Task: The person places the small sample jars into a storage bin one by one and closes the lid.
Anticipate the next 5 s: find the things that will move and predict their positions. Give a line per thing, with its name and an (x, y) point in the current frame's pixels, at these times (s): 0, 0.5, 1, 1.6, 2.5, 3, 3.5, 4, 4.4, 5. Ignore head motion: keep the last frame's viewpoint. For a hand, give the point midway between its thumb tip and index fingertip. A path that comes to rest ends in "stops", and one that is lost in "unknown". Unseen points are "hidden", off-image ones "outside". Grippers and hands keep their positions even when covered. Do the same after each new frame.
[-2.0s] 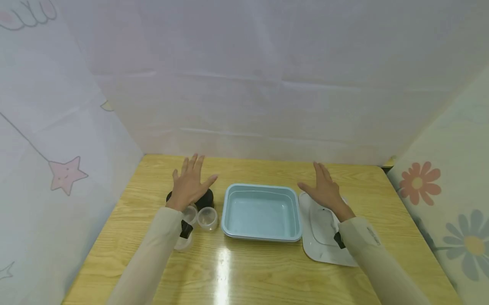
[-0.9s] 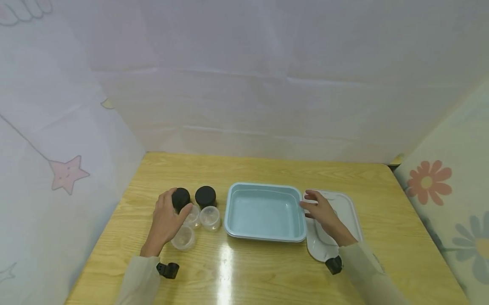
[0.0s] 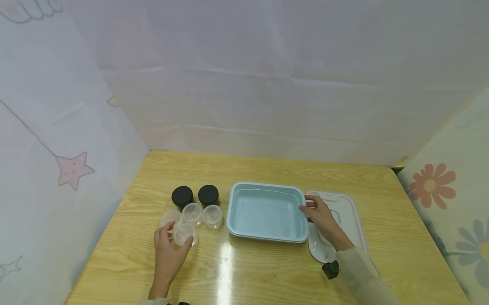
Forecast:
clear plastic sample jar: (185, 236) (185, 237) (185, 236) (185, 229) (221, 202) (254, 193) (280, 198) (285, 203) stops
left hand: (187, 232) (190, 238) (190, 236) (190, 230) (229, 202) (261, 193) (287, 198) (292, 205) (293, 205) (286, 196)

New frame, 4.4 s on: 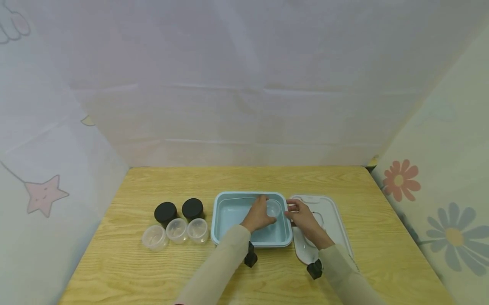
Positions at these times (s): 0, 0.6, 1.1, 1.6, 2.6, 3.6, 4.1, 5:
clear plastic sample jar: (155, 237) (155, 237) (155, 237) (155, 237) (155, 237) (155, 236) (151, 235) (157, 219)
left hand: (278, 210) (270, 201) (247, 191) (223, 194) (164, 209) (160, 235) (158, 233) (165, 216)

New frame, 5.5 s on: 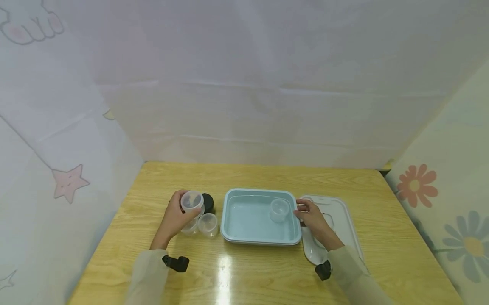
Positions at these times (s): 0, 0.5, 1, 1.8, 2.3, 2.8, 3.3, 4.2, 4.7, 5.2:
clear plastic sample jar: (193, 202) (215, 198) (239, 201) (266, 217) (274, 224) (280, 227) stops
left hand: (199, 201) (223, 196) (247, 200) (273, 218) (281, 227) (287, 229) (288, 229) (264, 215) (242, 209) (208, 209)

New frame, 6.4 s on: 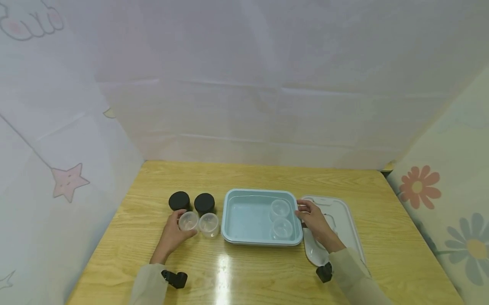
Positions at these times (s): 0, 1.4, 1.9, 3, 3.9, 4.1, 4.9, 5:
clear plastic sample jar: (189, 223) (186, 213) (195, 202) (244, 196) (258, 208) stops
left hand: (194, 222) (192, 212) (202, 201) (251, 195) (264, 208) (265, 208) (263, 206) (261, 205)

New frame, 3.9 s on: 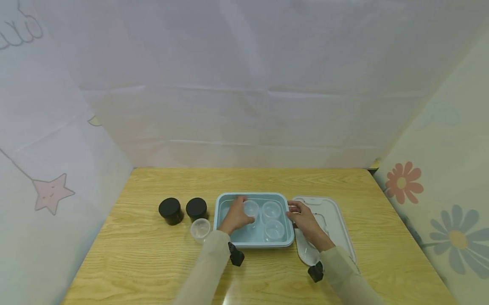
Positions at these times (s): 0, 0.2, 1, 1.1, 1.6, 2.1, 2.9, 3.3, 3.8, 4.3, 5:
left hand: (256, 210) (257, 210) (255, 208) (253, 207) (242, 201) (226, 203) (205, 217) (204, 223) (207, 227) stops

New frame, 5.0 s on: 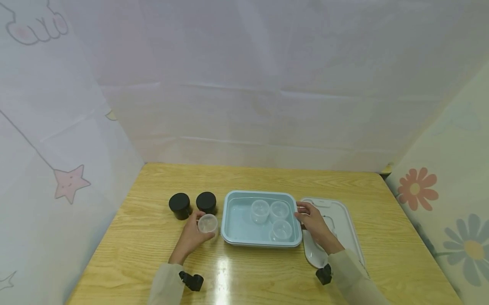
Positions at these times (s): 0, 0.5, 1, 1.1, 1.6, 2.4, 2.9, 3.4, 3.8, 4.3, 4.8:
clear plastic sample jar: (208, 225) (207, 218) (211, 208) (213, 206) (232, 204) (254, 219) (260, 225) (262, 227) stops
left hand: (214, 225) (213, 218) (217, 207) (220, 205) (239, 204) (261, 221) (267, 228) (269, 230) (268, 229) (266, 227) (251, 213)

